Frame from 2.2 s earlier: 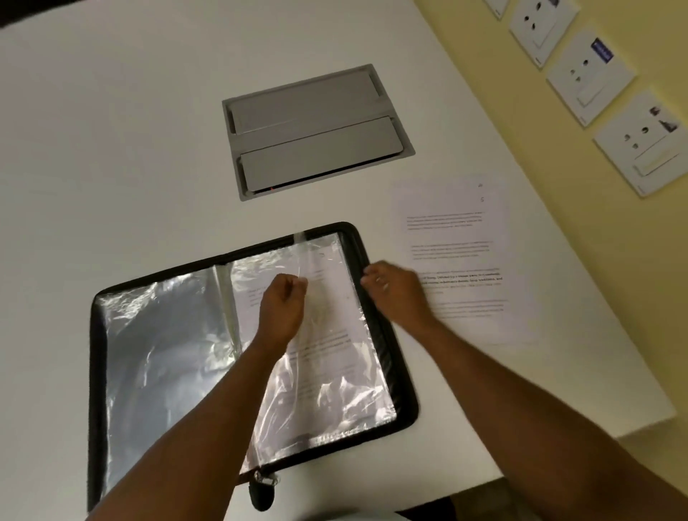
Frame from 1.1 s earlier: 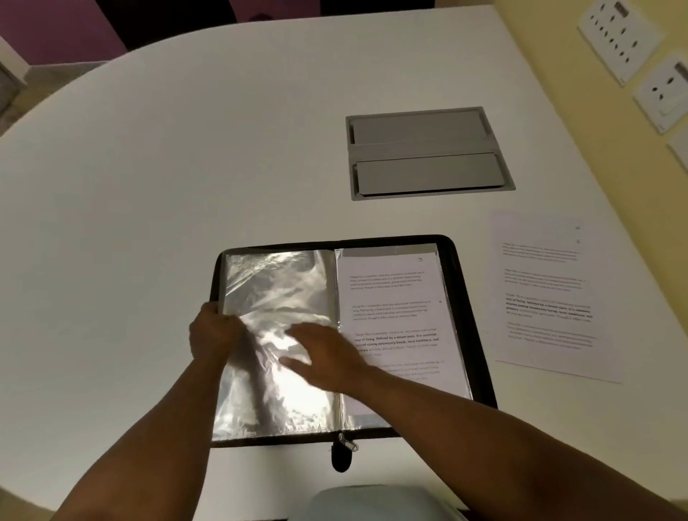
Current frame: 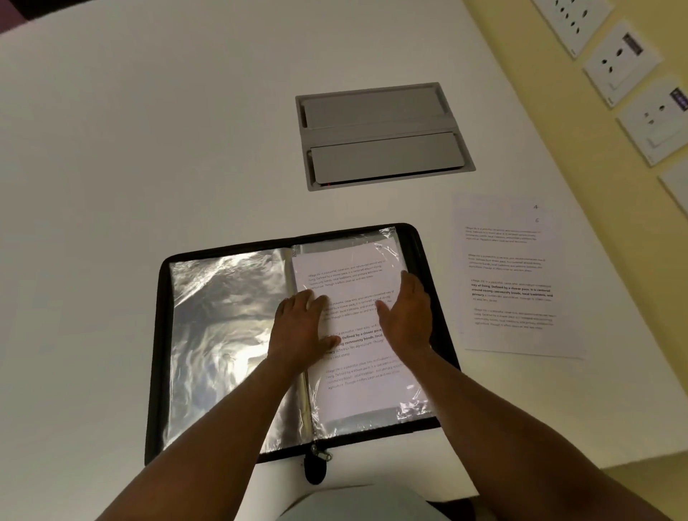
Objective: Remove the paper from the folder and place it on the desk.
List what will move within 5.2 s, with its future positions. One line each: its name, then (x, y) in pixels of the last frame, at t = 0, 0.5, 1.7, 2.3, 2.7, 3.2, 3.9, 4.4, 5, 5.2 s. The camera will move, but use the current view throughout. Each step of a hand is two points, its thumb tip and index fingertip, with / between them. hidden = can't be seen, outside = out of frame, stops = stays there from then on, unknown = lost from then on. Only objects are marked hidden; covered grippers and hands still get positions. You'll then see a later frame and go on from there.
printed paper sheet: (357, 331) (367, 327) (368, 329) (369, 331) (346, 241) (421, 252) (516, 267) (494, 271) (504, 271) (504, 271)
left hand: (340, 337)/(324, 293) (337, 305)/(319, 272) (326, 254)/(325, 256) (326, 256)/(326, 258) (350, 273)/(336, 243) unknown
right hand: (376, 302)/(405, 274) (388, 248)/(395, 257) (341, 237)/(331, 246) (357, 258)/(353, 243) (336, 168)/(338, 163) unknown

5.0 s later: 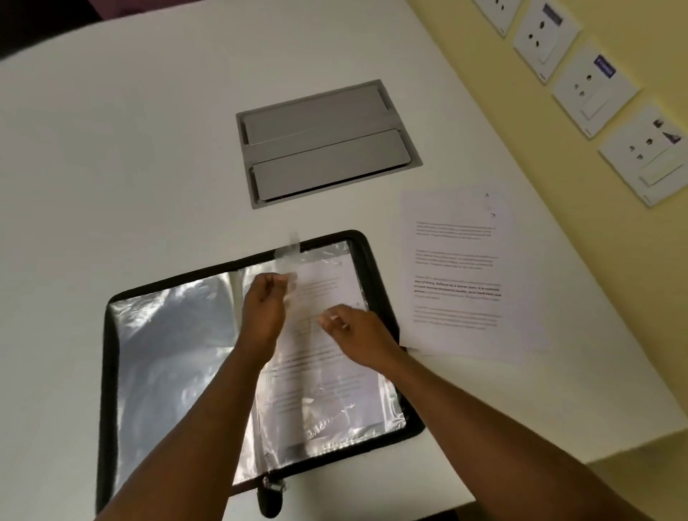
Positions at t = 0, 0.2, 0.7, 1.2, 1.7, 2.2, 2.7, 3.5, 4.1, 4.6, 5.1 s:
printed paper sheet: (317, 354) (317, 354) (317, 354) (317, 354) (317, 354) (306, 342) (309, 341) (309, 347) (318, 349) (315, 336) hidden
left hand: (281, 278)/(290, 279) (218, 296)/(224, 289) (143, 362)/(108, 361) (268, 361)/(253, 326) (280, 344)/(251, 314) (282, 320)/(245, 261) (273, 276)/(266, 248) (258, 270)/(264, 257) (271, 289)/(276, 282) (272, 288)/(271, 270) unknown
right hand: (319, 319)/(323, 317) (259, 353)/(258, 347) (152, 463)/(167, 432) (318, 364)/(339, 327) (323, 350)/(351, 314) (315, 318)/(350, 283) (327, 277)/(332, 277) (351, 273)/(352, 261) (293, 265)/(294, 262) (297, 263)/(301, 252) unknown

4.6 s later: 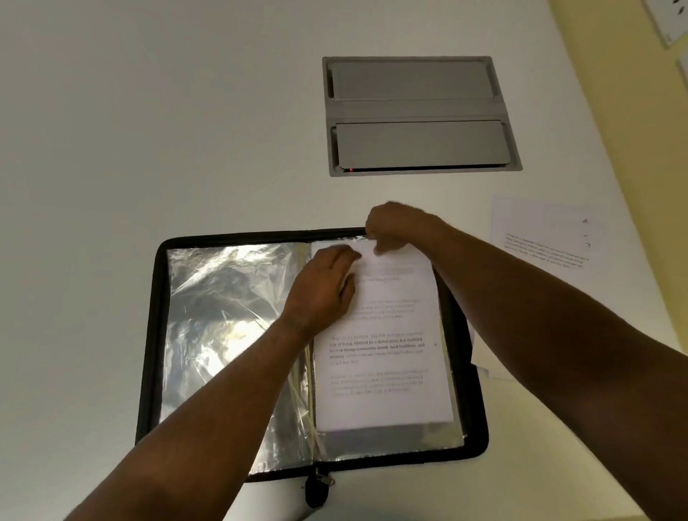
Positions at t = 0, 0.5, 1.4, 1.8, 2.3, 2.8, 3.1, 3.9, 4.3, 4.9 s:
printed paper sheet: (381, 333) hidden hidden (572, 305) (548, 304) (547, 311) (552, 310) hidden hidden hidden
stack of printed papers: (553, 247) (553, 247) (553, 247) (553, 247) (553, 247) (578, 315) (580, 313) outside (651, 199) (549, 131)

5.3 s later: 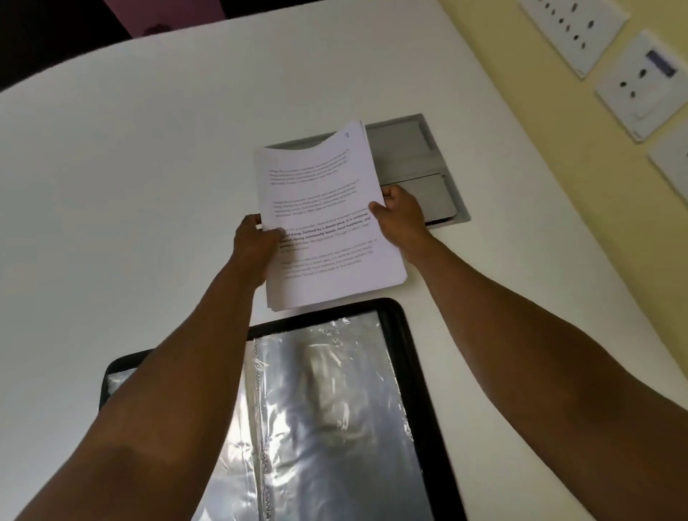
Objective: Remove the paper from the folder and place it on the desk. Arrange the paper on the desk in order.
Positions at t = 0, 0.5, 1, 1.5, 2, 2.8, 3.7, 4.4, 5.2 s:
black zip folder with clear sleeves: (261, 446) (261, 446) (261, 446) (267, 473) (271, 466) outside (252, 504) (257, 482) (296, 457)
stack of printed papers: (326, 220) (312, 231) stops
left hand: (282, 230)/(270, 218) (272, 235)/(252, 227) (183, 394)/(177, 387) outside outside outside/(166, 519) outside/(408, 482) outside/(111, 501) outside
right hand: (372, 202)/(374, 197) (357, 211)/(368, 212) (398, 364)/(416, 347) (412, 452)/(442, 429) (316, 520)/(337, 474) outside (453, 463)/(410, 460) (367, 509)/(391, 442) (431, 479)/(478, 461)

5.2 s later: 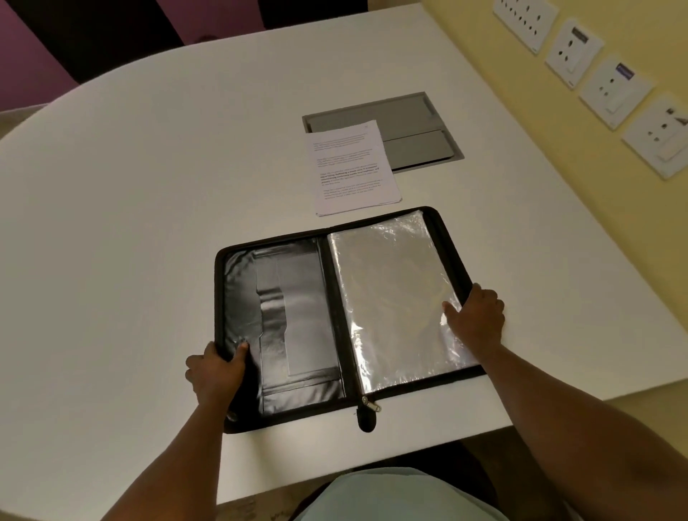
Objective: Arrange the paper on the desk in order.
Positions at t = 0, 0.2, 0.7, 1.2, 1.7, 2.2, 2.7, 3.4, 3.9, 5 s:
black zip folder with clear sleeves: (344, 317) (376, 314) (453, 304) (486, 308) (512, 303) stops
stack of printed papers: (350, 168) (350, 168) (350, 168) (350, 168) (350, 168) (350, 168) (350, 168) (351, 172) (349, 176) (269, 223)
left hand: (245, 345)/(217, 351) (274, 334)/(250, 337) (372, 316)/(347, 324) (416, 323)/(390, 330) (378, 310)/(354, 315) (303, 285)/(286, 273) (321, 203)/(301, 195) (328, 169)/(320, 176) (325, 173)/(318, 178) (247, 251)/(238, 236)
right hand: (445, 306)/(477, 294) (490, 305)/(512, 300) (559, 289)/(600, 281) (584, 285)/(616, 262) (462, 289)/(472, 275) (351, 286)/(367, 262) (371, 196)/(386, 181) (375, 167)/(387, 167) (376, 166)/(380, 164) (322, 218)/(316, 211)

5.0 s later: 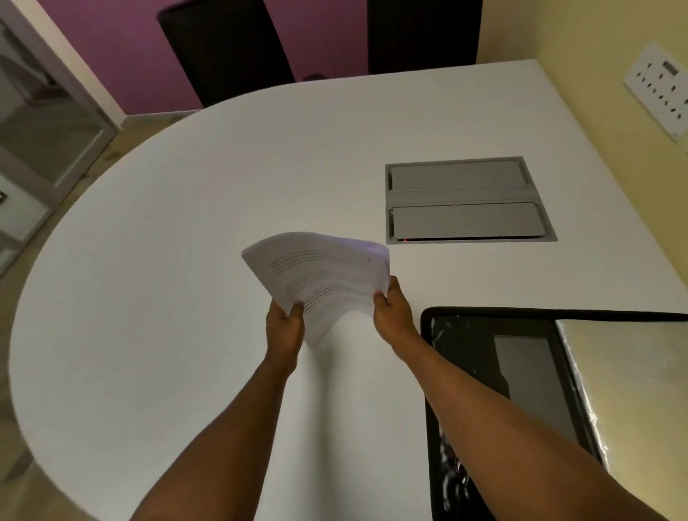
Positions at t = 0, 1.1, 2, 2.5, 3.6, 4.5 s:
stack of printed papers: (328, 281) (340, 390) stops
left hand: (300, 305)/(296, 287) (319, 386)/(305, 351) (362, 362)/(333, 317) (377, 374)/(359, 338) (342, 351)/(329, 368) (316, 365)/(283, 353)
right hand: (381, 290)/(377, 279) (357, 380)/(367, 354) (358, 376)/(378, 348) (372, 371)/(387, 345) (375, 379)/(398, 355) (363, 370)/(383, 363)

